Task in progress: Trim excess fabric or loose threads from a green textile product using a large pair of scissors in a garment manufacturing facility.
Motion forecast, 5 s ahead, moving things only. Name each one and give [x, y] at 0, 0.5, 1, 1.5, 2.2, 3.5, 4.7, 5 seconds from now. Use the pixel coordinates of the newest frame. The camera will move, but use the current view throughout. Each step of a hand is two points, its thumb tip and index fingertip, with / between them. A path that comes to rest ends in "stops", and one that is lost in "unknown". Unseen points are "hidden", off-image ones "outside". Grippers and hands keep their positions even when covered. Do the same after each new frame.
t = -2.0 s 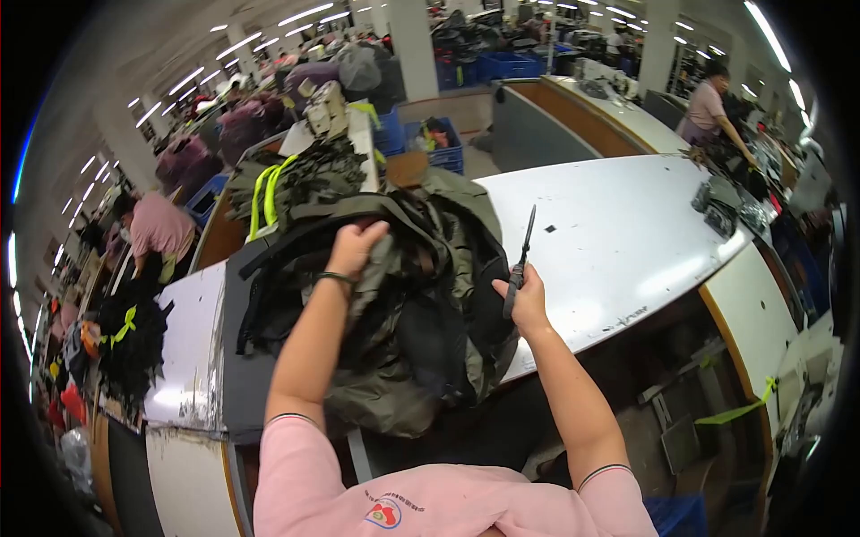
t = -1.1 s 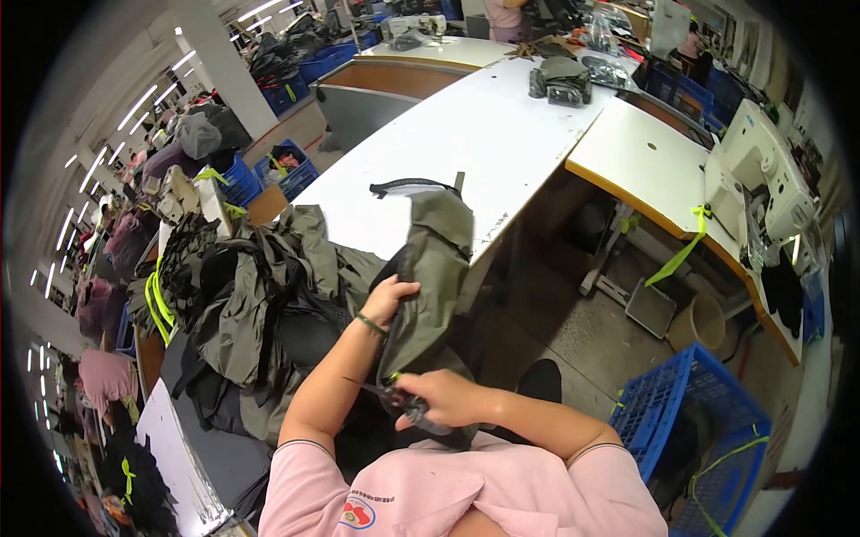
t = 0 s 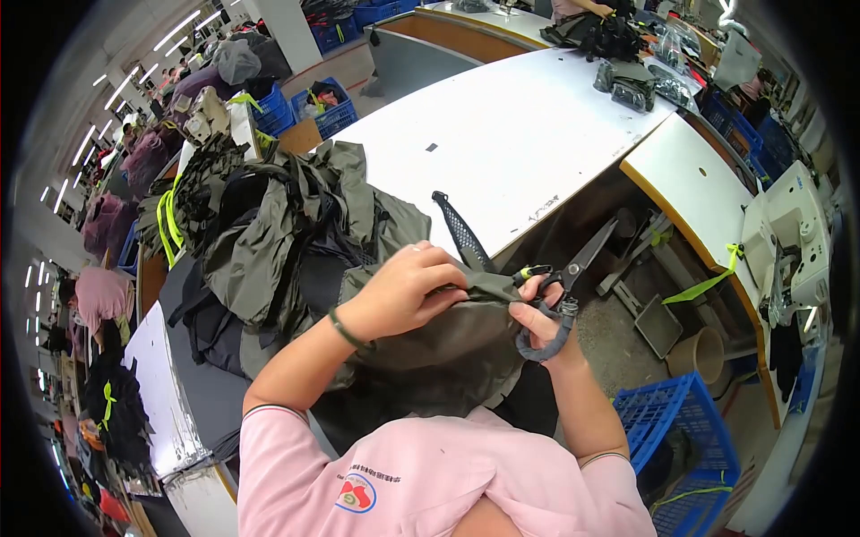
large black scissors: [566, 282] [579, 295] [617, 295] [587, 291] [609, 294] [601, 358] [586, 347] [583, 350]
olive green fabric bag piece: [437, 338] [465, 358] [464, 344] [465, 360] [466, 367] [465, 310] [475, 372] [475, 374]
left hand: [454, 291]/[459, 281] [476, 333]/[485, 322] [477, 298]/[476, 300] [505, 357]/[512, 341] [502, 362]/[514, 347] [501, 357]/[520, 353] [509, 360]/[528, 344] [510, 360]/[529, 347]
right hand: [513, 306]/[529, 296] [533, 322]/[546, 317] [562, 297]/[579, 288] [545, 321]/[554, 312] [573, 316]/[585, 312] [620, 379]/[633, 358] [612, 362]/[621, 346] [612, 360]/[620, 346]

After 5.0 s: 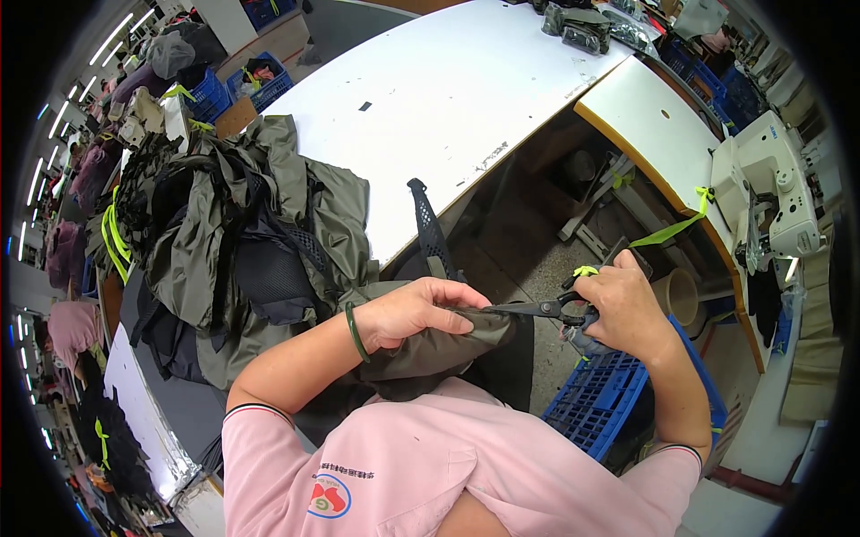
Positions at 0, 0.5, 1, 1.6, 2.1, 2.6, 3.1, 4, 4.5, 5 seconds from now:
large black scissors: [551, 310] [551, 306] [549, 283] [538, 325] [540, 332] [540, 336] [541, 316] [535, 317] [539, 320] [532, 325]
olive green fabric bag piece: [433, 349] [429, 353] [431, 343] [428, 288] [436, 291] [437, 294] [431, 356] [432, 359] stops
left hand: [469, 330]/[490, 312] [469, 334]/[491, 315] [452, 326]/[444, 307] [446, 336]/[451, 333] [453, 340]/[459, 337] [454, 340]/[459, 339] [467, 334]/[468, 318] [471, 341]/[473, 326] [477, 342]/[474, 330] [476, 350]/[477, 337]
right hand: [585, 319]/[592, 304] [568, 329]/[589, 307] [515, 317]/[528, 299] [566, 322]/[577, 303] [570, 329]/[584, 316] [572, 335]/[586, 323] [579, 309]/[590, 305] [567, 306]/[582, 306] [570, 323]/[584, 308] [564, 329]/[577, 315]

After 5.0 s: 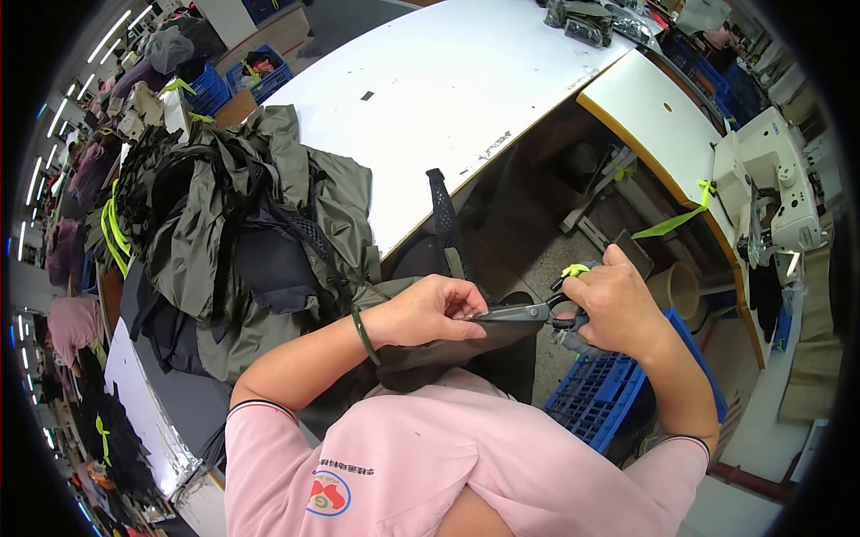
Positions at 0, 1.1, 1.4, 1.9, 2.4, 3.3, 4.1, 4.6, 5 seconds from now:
large black scissors: [537, 313] [552, 285] [546, 312] [521, 321] [517, 329] [524, 325] [526, 309] [519, 315] [528, 303]
olive green fabric bag piece: [437, 353] [438, 320] [442, 337] [447, 315] [449, 318] [454, 321] [435, 348] [428, 352] [428, 351]
left hand: [482, 338]/[482, 325] [416, 298]/[422, 294] [424, 328]/[427, 320] [417, 334]/[426, 330] [424, 337]/[435, 335] [436, 332]/[437, 327] [444, 327]/[453, 312] stops
right hand: [569, 317]/[583, 304] [529, 315]/[540, 304] [533, 325]/[540, 315] [550, 321]/[564, 308] [547, 332]/[560, 319] [554, 332]/[567, 321] [542, 326]/[563, 301] [550, 325]/[559, 309] [549, 321]/[565, 307]

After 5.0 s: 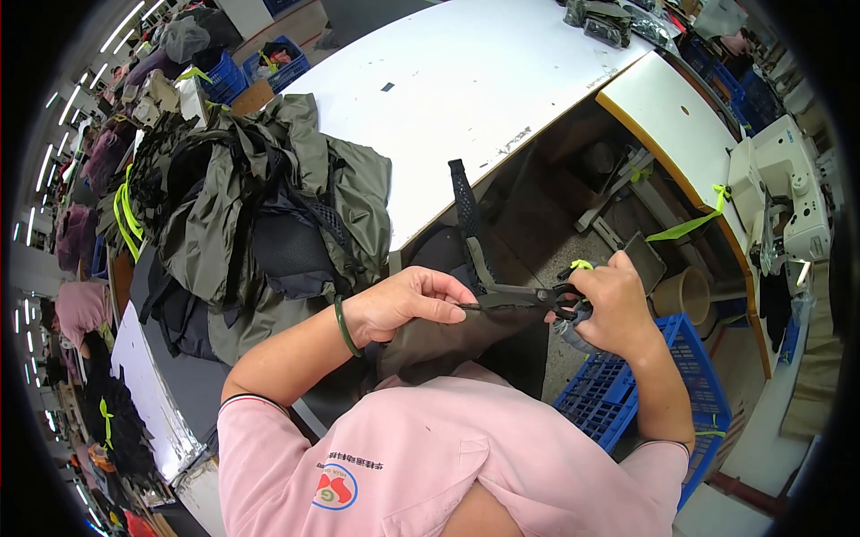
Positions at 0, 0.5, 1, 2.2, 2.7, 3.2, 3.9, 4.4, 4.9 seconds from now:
large black scissors: [544, 297] [526, 277] [545, 296] [542, 289] [534, 308] [537, 315] [530, 294] [697, 369] [768, 405]
olive green fabric bag piece: [443, 341] [451, 337] [456, 325] [464, 321] [470, 321] [475, 323] [459, 339] hidden hidden
olive green fabric bag piece: [211, 228] [211, 228] [211, 228] [211, 228] [211, 228] [211, 228] [211, 228] [211, 228] [226, 218]
left hand: [461, 319]/[472, 307] [474, 319]/[476, 300] [456, 309]/[460, 290] [432, 308]/[431, 308] [437, 316]/[434, 322] [440, 318]/[437, 327] [466, 323]/[467, 303] [254, 179]/[241, 171] [239, 181]/[235, 178]
right hand: [565, 316]/[581, 302] [497, 311]/[512, 293] [537, 287]/[546, 278] [562, 300]/[572, 283] [562, 307]/[574, 293] [573, 313]/[580, 306] [504, 326]/[513, 300] unknown

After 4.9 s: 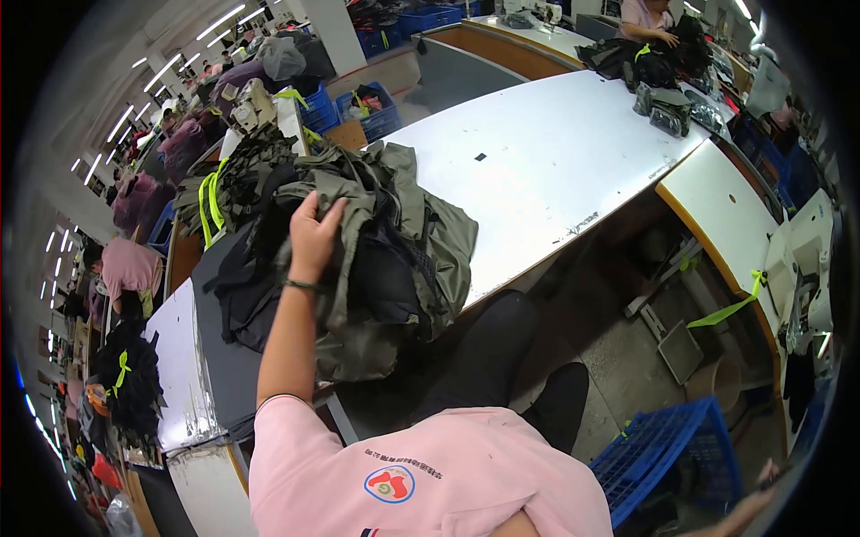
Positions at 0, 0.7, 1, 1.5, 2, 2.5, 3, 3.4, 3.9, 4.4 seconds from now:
large black scissors: [777, 475] [549, 311] [584, 346] [695, 371] [647, 290] [648, 286] [632, 296] [659, 309] [627, 296] [627, 336]
olive green fabric bag piece: [336, 235] [435, 323] [480, 323] [651, 285] [551, 324] [504, 302] [505, 342] [521, 345] [538, 364] [542, 362]
left hand: [352, 207]/[348, 203] [374, 312]/[366, 299] [431, 278]/[433, 259] [603, 228]/[621, 206] [492, 263]/[519, 252] [424, 247]/[426, 234] [514, 310]/[512, 311] [516, 299]/[515, 306] [551, 360]/[557, 347] [547, 346]/[560, 335]
right hand: [771, 455]/[773, 446] [512, 341]/[529, 323] [546, 358]/[566, 342] [650, 376]/[664, 351] [618, 290]/[628, 284] [594, 307]/[612, 290] [578, 323]/[595, 308] [612, 320]/[625, 312] [580, 336]/[595, 329] [658, 336]/[668, 335]

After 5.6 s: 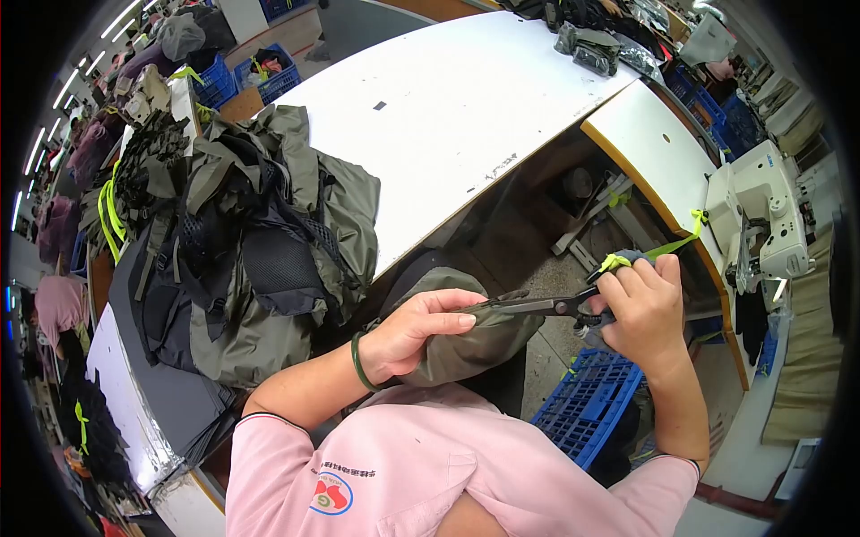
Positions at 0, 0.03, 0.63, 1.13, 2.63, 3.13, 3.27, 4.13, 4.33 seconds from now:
large black scissors: [563, 306] [563, 306] [576, 286] [544, 313] [571, 337] stops
olive green fabric bag piece: [470, 338] [470, 338] [469, 344] [433, 295] [419, 292] stops
left hand: [472, 322]/[487, 304] [472, 322]/[487, 304] [471, 329]/[489, 308] [470, 348]/[489, 342] [462, 363]/[480, 357] stops
right hand: [605, 294]/[614, 295] [603, 294]/[613, 295] [610, 284]/[620, 287] [519, 337]/[527, 318] [613, 320]/[623, 321] [610, 325]/[619, 326] [608, 327]/[619, 328] [604, 333]/[619, 332] [601, 334]/[616, 333]

